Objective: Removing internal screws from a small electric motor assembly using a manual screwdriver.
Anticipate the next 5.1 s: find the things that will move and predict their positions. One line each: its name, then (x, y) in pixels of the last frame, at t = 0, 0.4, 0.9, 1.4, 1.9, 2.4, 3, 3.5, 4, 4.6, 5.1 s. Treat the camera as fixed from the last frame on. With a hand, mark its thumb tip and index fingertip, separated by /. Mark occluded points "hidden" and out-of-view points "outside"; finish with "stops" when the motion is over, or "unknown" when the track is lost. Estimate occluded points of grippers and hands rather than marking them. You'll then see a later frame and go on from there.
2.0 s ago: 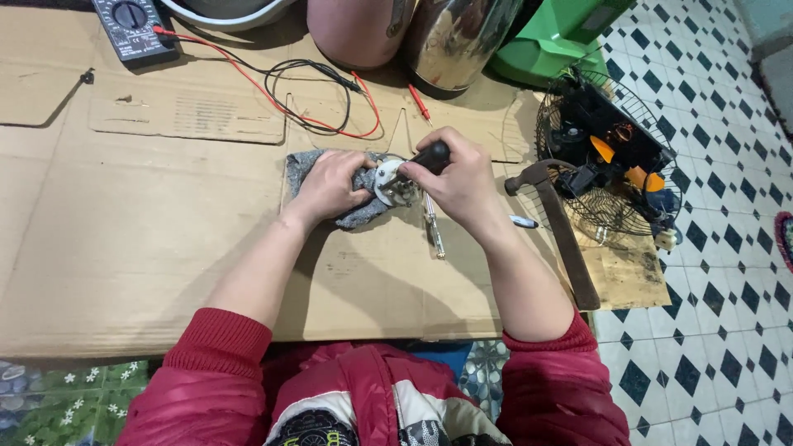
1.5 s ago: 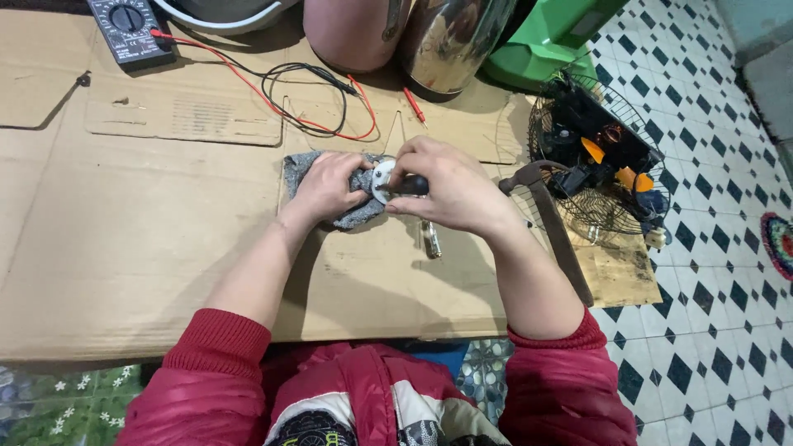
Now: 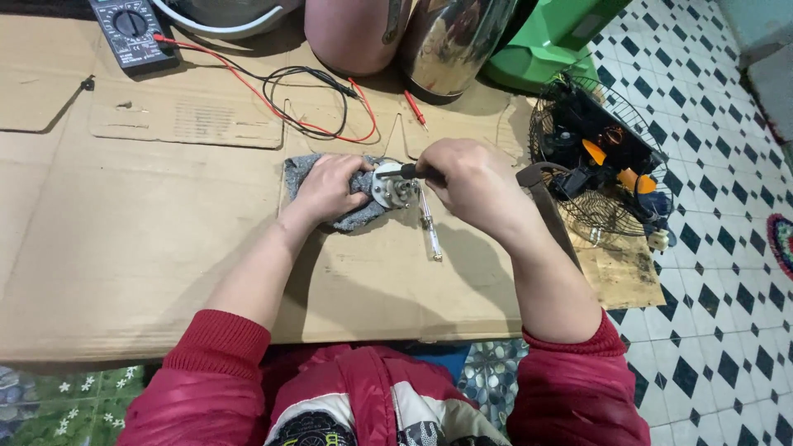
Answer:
black-handled screwdriver: (418, 171) (421, 174) (418, 169) (413, 161) (407, 157) (413, 162) (443, 163) (441, 163) (437, 148) (429, 149) (420, 156)
right hand: (427, 182)/(426, 172) (421, 185)/(423, 171) (422, 180)/(425, 167) (394, 158)/(398, 125) (400, 158)/(397, 136) (414, 173)/(393, 140) (433, 166)/(441, 151) (434, 160)/(442, 145) (428, 147)/(440, 128) (418, 162)/(418, 153) (427, 164)/(424, 156)

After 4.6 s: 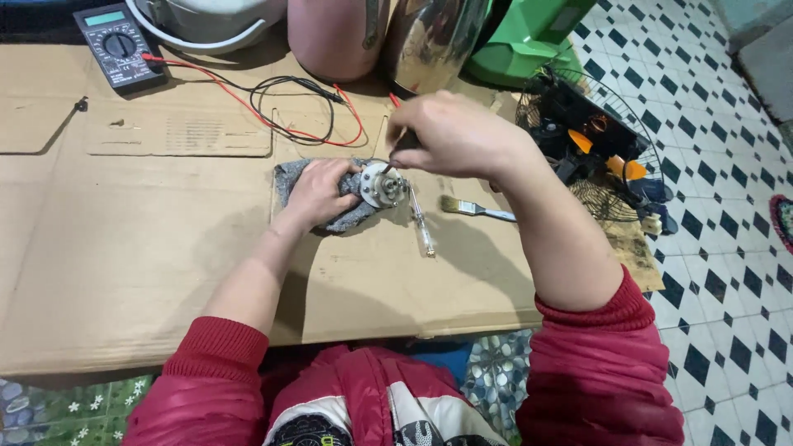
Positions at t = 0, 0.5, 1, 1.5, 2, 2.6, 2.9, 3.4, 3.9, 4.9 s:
black-handled screwdriver: (405, 145) (398, 154) (419, 180) (443, 184) (429, 180) (432, 181) (436, 181) (423, 170) (425, 171) (431, 172)
right hand: (395, 159)/(395, 150) (405, 161)/(402, 153) (442, 184)/(432, 171) (448, 188)/(453, 179) (433, 192)/(437, 179) (439, 193)/(442, 176) (442, 190)/(444, 174) (425, 160)/(429, 149) (391, 183)/(403, 164) (473, 132)/(452, 149)

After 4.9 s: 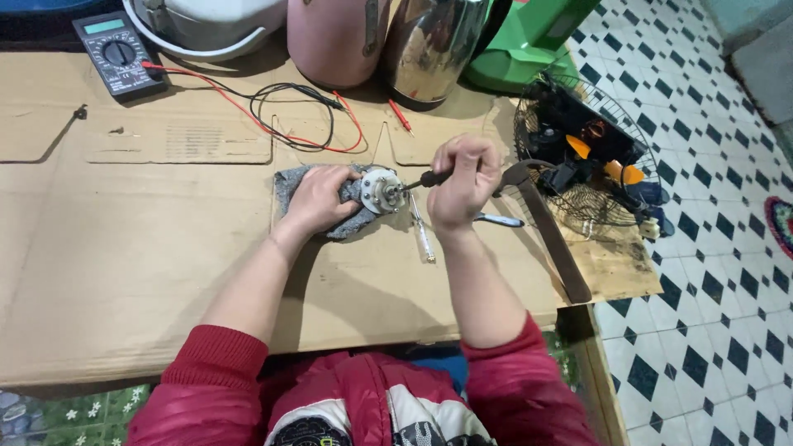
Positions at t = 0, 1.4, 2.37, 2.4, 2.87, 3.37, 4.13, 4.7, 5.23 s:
black-handled screwdriver: (436, 178) (440, 225) (419, 237) (418, 238) (416, 239) (416, 223) (467, 218) (444, 206) (436, 182)
right hand: (478, 139)/(457, 155) (498, 221)/(466, 226) (463, 267)/(439, 269) (461, 269)/(437, 271) (446, 293)/(426, 283) (438, 252)/(436, 256) (468, 186)/(475, 203) (442, 195)/(437, 208) (415, 180)/(417, 194)

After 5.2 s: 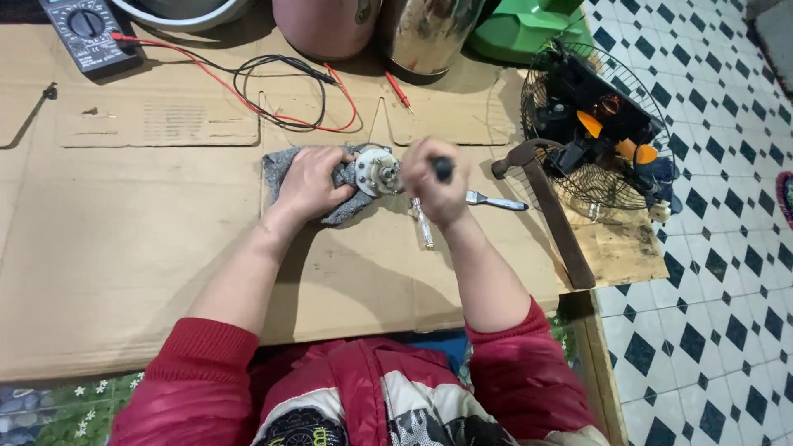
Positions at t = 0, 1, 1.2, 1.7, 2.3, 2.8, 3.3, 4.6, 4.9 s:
black-handled screwdriver: (435, 172) (404, 202) (446, 205) (478, 245) (464, 251) (467, 241) (508, 220) (455, 228) (449, 231)
clear tester screwdriver: (423, 222) (423, 222) (423, 222) (423, 222) (423, 222) (423, 222) (423, 222) (450, 246) (437, 238)
small electric motor: (373, 172) (366, 173) (372, 173) (370, 189) (370, 187) (372, 187) (370, 185) (362, 168) (370, 182)
right hand: (412, 171)/(414, 184) (365, 204)/(383, 200) (406, 195)/(418, 195) (484, 216)/(487, 229) (470, 228)/(470, 244) (475, 208)/(475, 222) (504, 196)/(528, 177) (453, 234)/(459, 225) (419, 222)/(422, 223)

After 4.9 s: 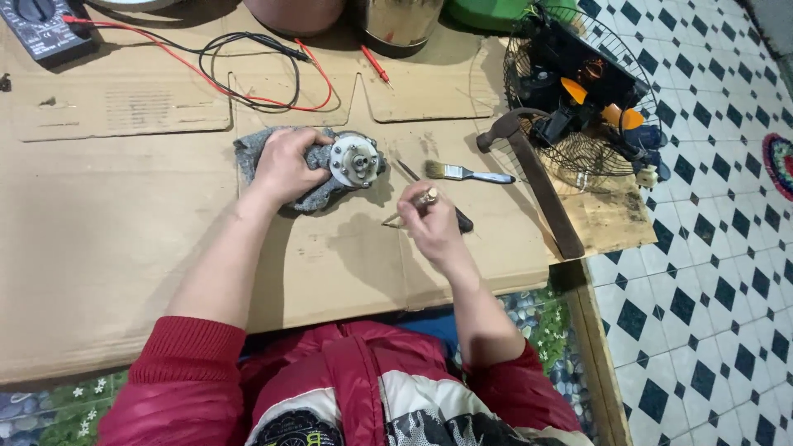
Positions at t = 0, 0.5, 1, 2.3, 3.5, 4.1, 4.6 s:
clear tester screwdriver: (414, 207) (409, 195) (403, 173) (409, 167) (365, 145) (354, 162) (337, 192)
right hand: (404, 198)/(407, 199) (401, 197)/(402, 191) (396, 188)/(396, 175) (402, 167)/(411, 158) (377, 146)/(378, 134) (362, 153)/(367, 141) (368, 186)/(357, 175)

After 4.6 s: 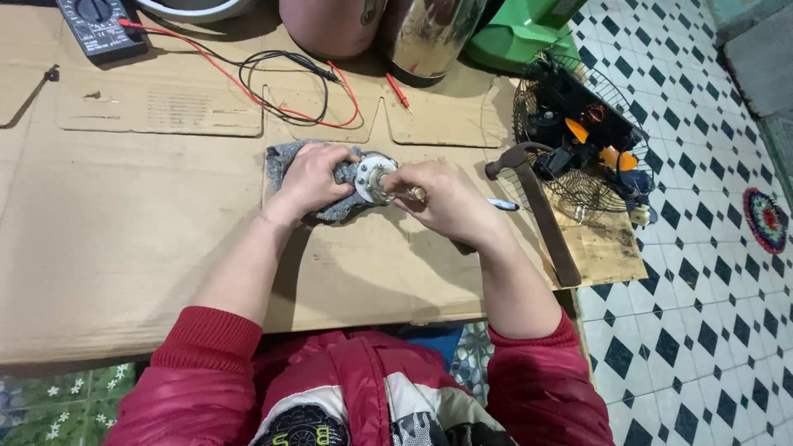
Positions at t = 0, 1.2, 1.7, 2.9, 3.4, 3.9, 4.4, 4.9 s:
clear tester screwdriver: (405, 192) (394, 178) (392, 182) (389, 186) (400, 170) stops
right hand: (394, 199)/(385, 188) (385, 184)/(382, 170) (381, 190)/(378, 181) (377, 189)/(379, 184) (392, 174)/(385, 169) (390, 180)/(380, 170) (388, 177)/(384, 168) (388, 175)/(380, 163)

